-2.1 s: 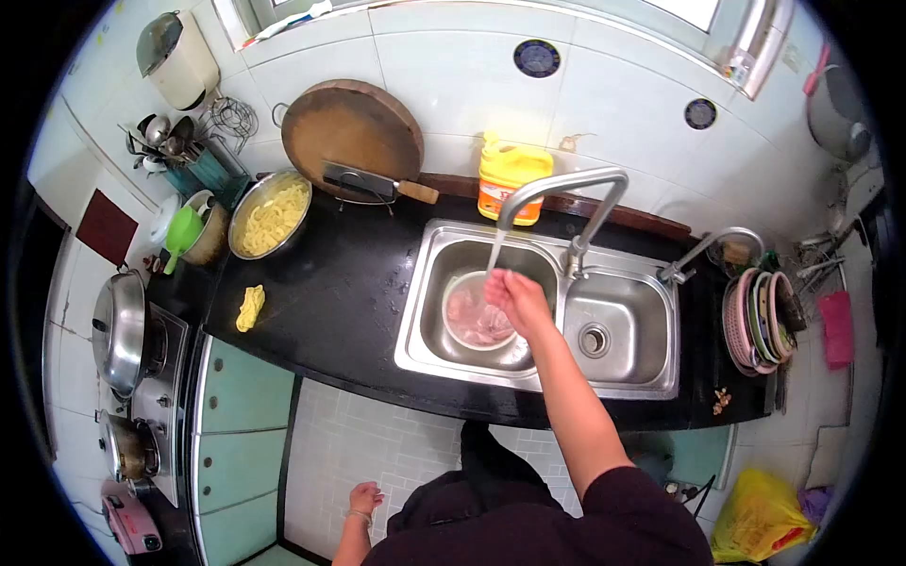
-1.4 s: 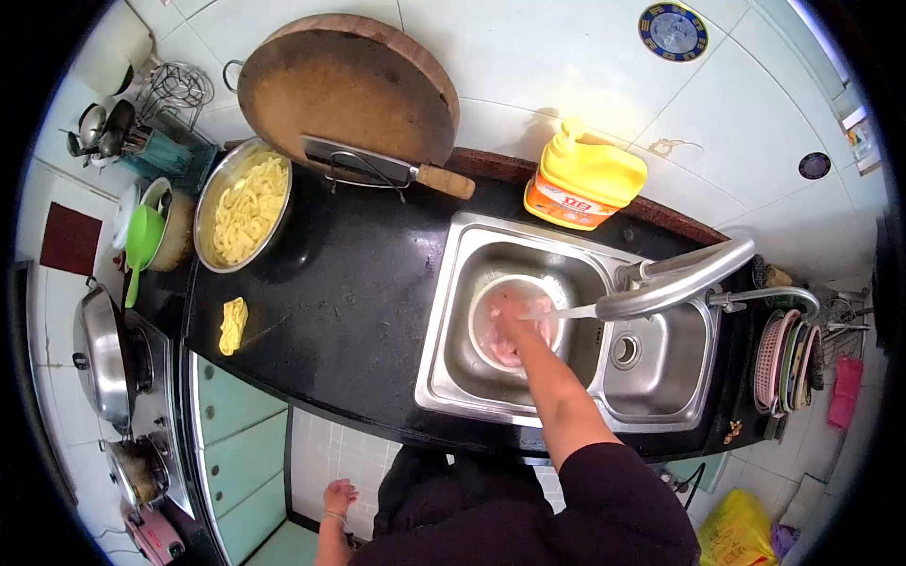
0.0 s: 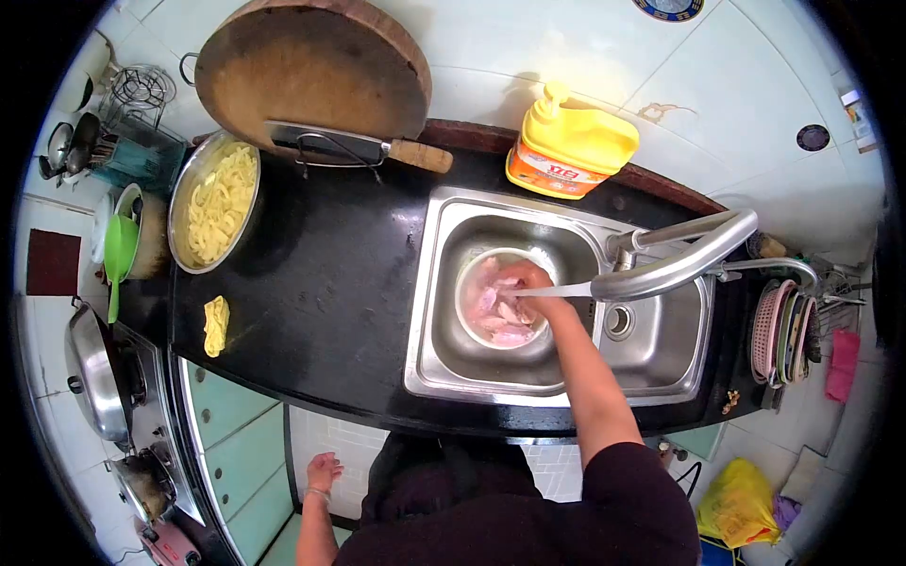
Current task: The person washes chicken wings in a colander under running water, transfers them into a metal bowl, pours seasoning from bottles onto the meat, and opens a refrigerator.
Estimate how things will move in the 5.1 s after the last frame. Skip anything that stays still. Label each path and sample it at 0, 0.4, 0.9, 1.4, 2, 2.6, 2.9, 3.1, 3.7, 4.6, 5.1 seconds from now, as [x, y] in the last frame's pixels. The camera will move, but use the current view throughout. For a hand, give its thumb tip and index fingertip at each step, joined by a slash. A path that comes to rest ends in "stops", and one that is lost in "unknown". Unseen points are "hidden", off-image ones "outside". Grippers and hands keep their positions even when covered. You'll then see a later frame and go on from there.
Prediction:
white plastic colander: [503, 299] [503, 299] [503, 299] [503, 299] [503, 299] [503, 299] [503, 299] [503, 299] [504, 299] [510, 315] [479, 330]
light green plastic bowl: hidden hidden hidden hidden hidden hidden hidden hidden hidden [484, 261] [520, 294]
raw chicken wings: [500, 303] [495, 299] [496, 301] [495, 301] [502, 299] [496, 301] [501, 306] [506, 307] [499, 305] [504, 316] [474, 333]
left hand: [329, 458]/[331, 455] [330, 452]/[332, 449] [334, 460]/[336, 457] [345, 458]/[346, 454] [347, 461]/[348, 458] [348, 465]/[348, 461] [356, 400]/[364, 414] [452, 310]/[462, 367] [464, 306]/[457, 304] [481, 328]/[474, 320] [442, 365]/[442, 344]
right hand: [507, 296]/[499, 281] [493, 313]/[492, 289] [486, 304]/[482, 272] [496, 328]/[498, 294] [480, 300]/[478, 277] [501, 310]/[511, 279] [507, 283]/[507, 275] [523, 278]/[516, 277] [551, 308]/[555, 300] [557, 308]/[565, 300] [524, 325]/[523, 326]

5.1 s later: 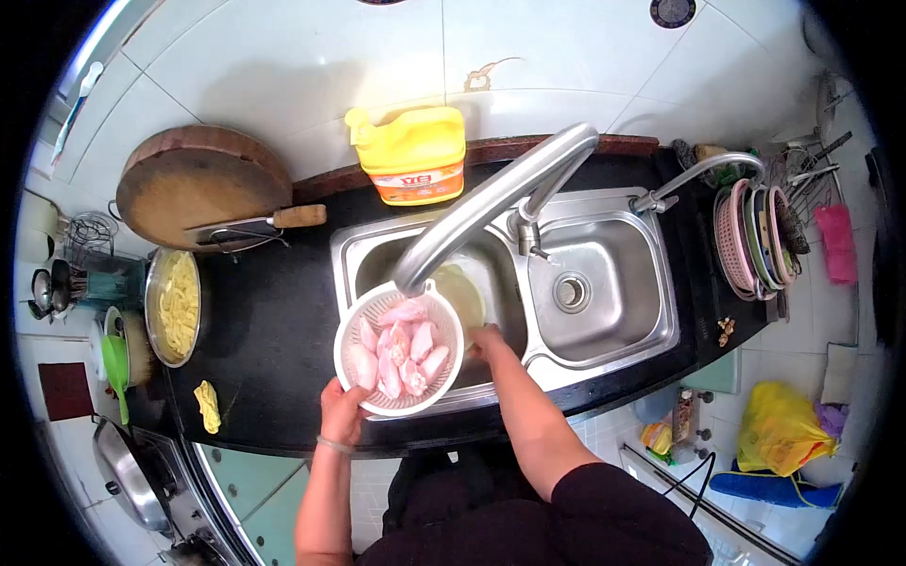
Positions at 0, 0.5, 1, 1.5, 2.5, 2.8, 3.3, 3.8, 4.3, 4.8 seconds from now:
white plastic colander: [398, 350] [383, 383] [376, 399] [444, 370] [424, 335] [439, 327] [441, 331] stops
light green plastic bowl: [453, 301] [465, 308] [510, 343] [442, 372] [422, 336] [438, 329] [442, 333] [441, 336] [437, 335] hidden
raw chicken wings: [399, 352] [385, 384] [377, 399] [440, 371] [421, 338] [433, 333] [431, 348] [438, 348] [436, 344] [427, 358]
left hand: [366, 389]/[364, 371] [351, 422]/[350, 404] [345, 437]/[344, 418] [397, 404]/[402, 377] [406, 390]/[402, 355] [420, 381]/[420, 350] [421, 384]/[420, 353] [421, 379]/[421, 351] [419, 379]/[418, 353] [420, 379]/[424, 363]
right hand: [464, 330]/[466, 330] [490, 335]/[505, 304] [549, 381]/[569, 344] [489, 391]/[481, 385] [519, 274]/[517, 260] [460, 285]/[454, 275] [424, 342]/[426, 322] [426, 316]/[422, 312] [438, 294]/[427, 289] [420, 313]/[415, 309]

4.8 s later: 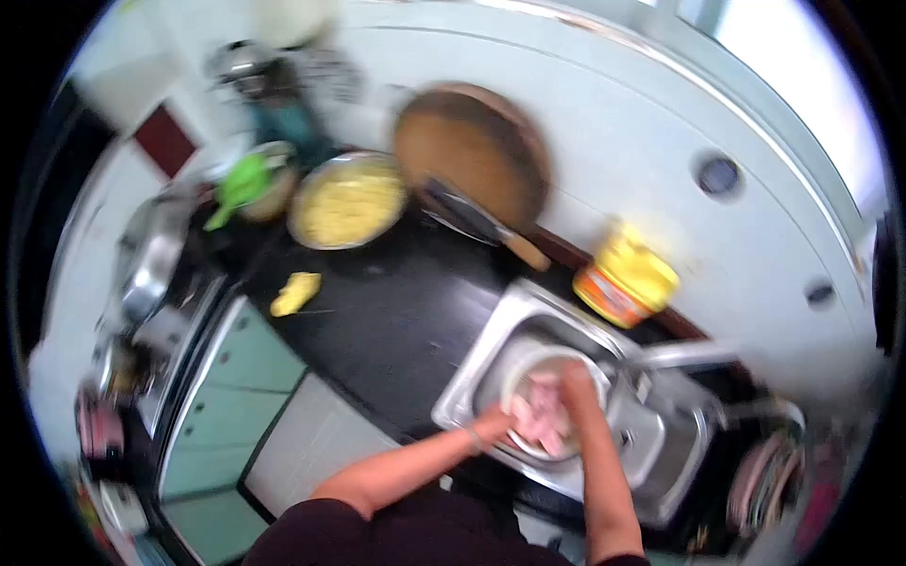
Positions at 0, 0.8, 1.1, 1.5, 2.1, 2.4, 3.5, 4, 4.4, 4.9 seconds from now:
white plastic colander: [549, 403] [540, 389] [536, 383] stops
raw chicken wings: [542, 412] [534, 388] [531, 384] stops
left hand: [516, 422]/[523, 413] [509, 396]/[504, 387] [508, 378]/[495, 384] [594, 347]/[596, 353] [571, 378]/[569, 390] [540, 415]/[537, 411] [479, 388]/[477, 366] [462, 387]/[453, 355] unknown
right hand: [560, 380]/[557, 375] [554, 350]/[545, 354] [549, 350]/[539, 360] [558, 357]/[552, 364] [573, 353]/[561, 364] [565, 344]/[564, 363] [564, 348]/[550, 359] [567, 352]/[553, 360] [567, 352]/[556, 368] [563, 359]/[554, 374]

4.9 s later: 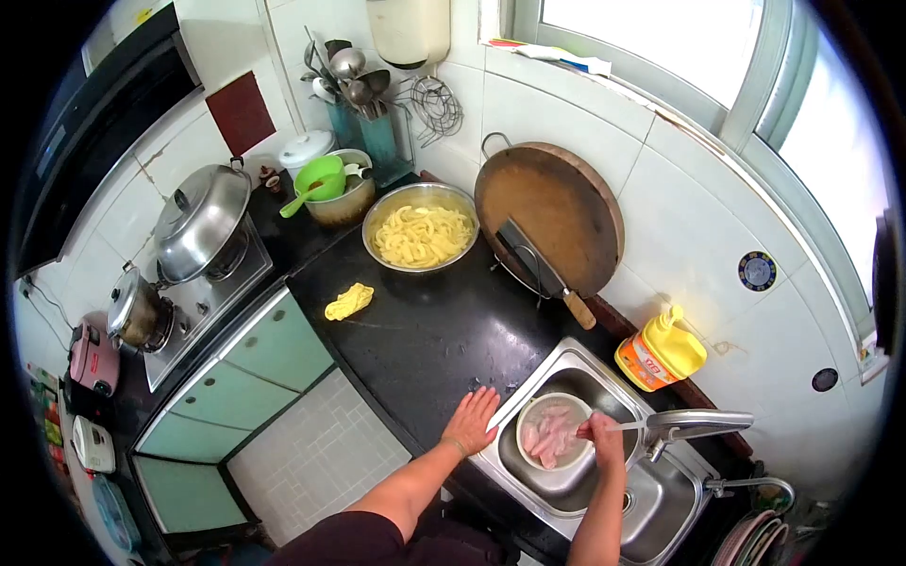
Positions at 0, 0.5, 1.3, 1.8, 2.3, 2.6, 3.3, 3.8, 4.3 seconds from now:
right hand: [596, 415]/[583, 427] [588, 401]/[578, 414] [592, 415]/[582, 428] [592, 413]/[583, 426] [601, 411]/[592, 418] [591, 418]/[583, 426] [563, 425]/[574, 426] [570, 422]/[567, 420] [554, 423]/[560, 411]

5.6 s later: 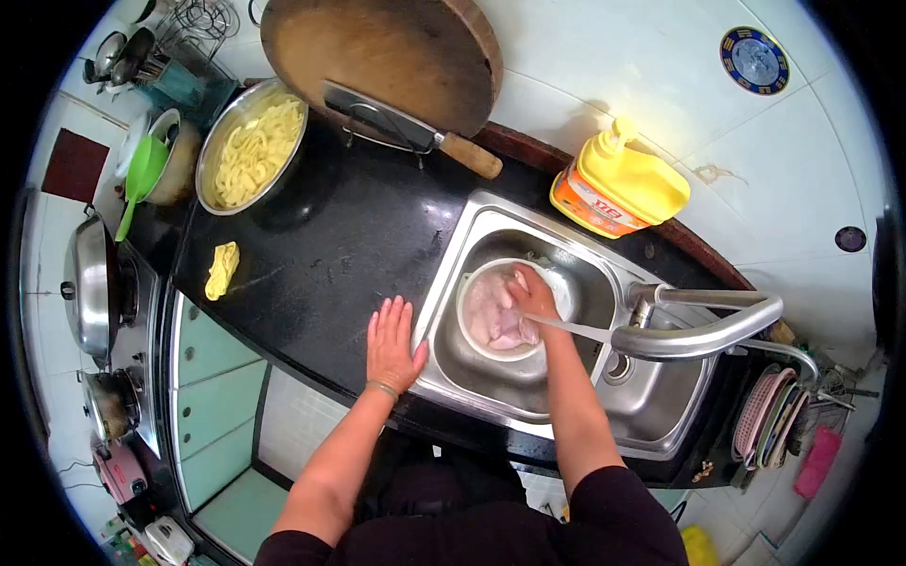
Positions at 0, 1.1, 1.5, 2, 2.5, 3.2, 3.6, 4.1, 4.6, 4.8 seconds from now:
white plastic colander: [505, 310] [505, 310] [505, 310] [509, 313] [532, 348] [533, 374] [530, 352] [505, 307] stops
light green plastic bowl: hidden hidden hidden [508, 316] [531, 351] [531, 375] [528, 355] [504, 310] hidden hidden
raw chicken wings: [500, 313] [498, 313] [502, 312] [505, 315] [528, 350] [532, 375] [527, 356] [504, 306] [501, 306] [496, 309]
right hand: [509, 290]/[516, 261] [507, 302]/[503, 280] [550, 329]/[558, 320] [529, 346]/[532, 331] [546, 390]/[548, 374] [546, 417]/[550, 396] [547, 393]/[548, 378] [518, 342]/[520, 335] [480, 323]/[481, 280] [499, 298]/[506, 273]

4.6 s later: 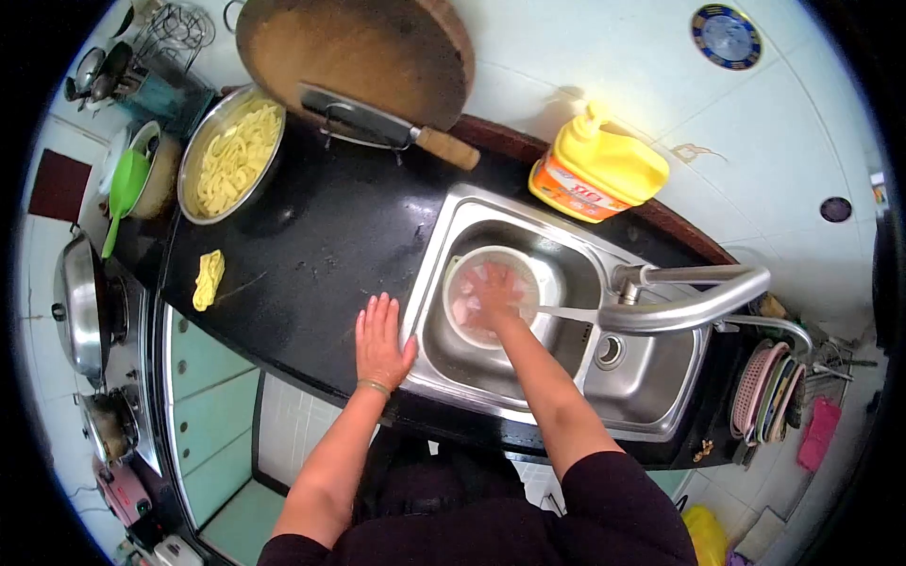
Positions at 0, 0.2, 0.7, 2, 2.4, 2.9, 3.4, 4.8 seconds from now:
right hand: [467, 316]/[465, 273] [485, 289]/[490, 264] [481, 300]/[485, 271] [488, 289]/[488, 279] [479, 310]/[491, 276] [462, 294]/[469, 271] [455, 300]/[460, 273] [475, 301]/[481, 275]

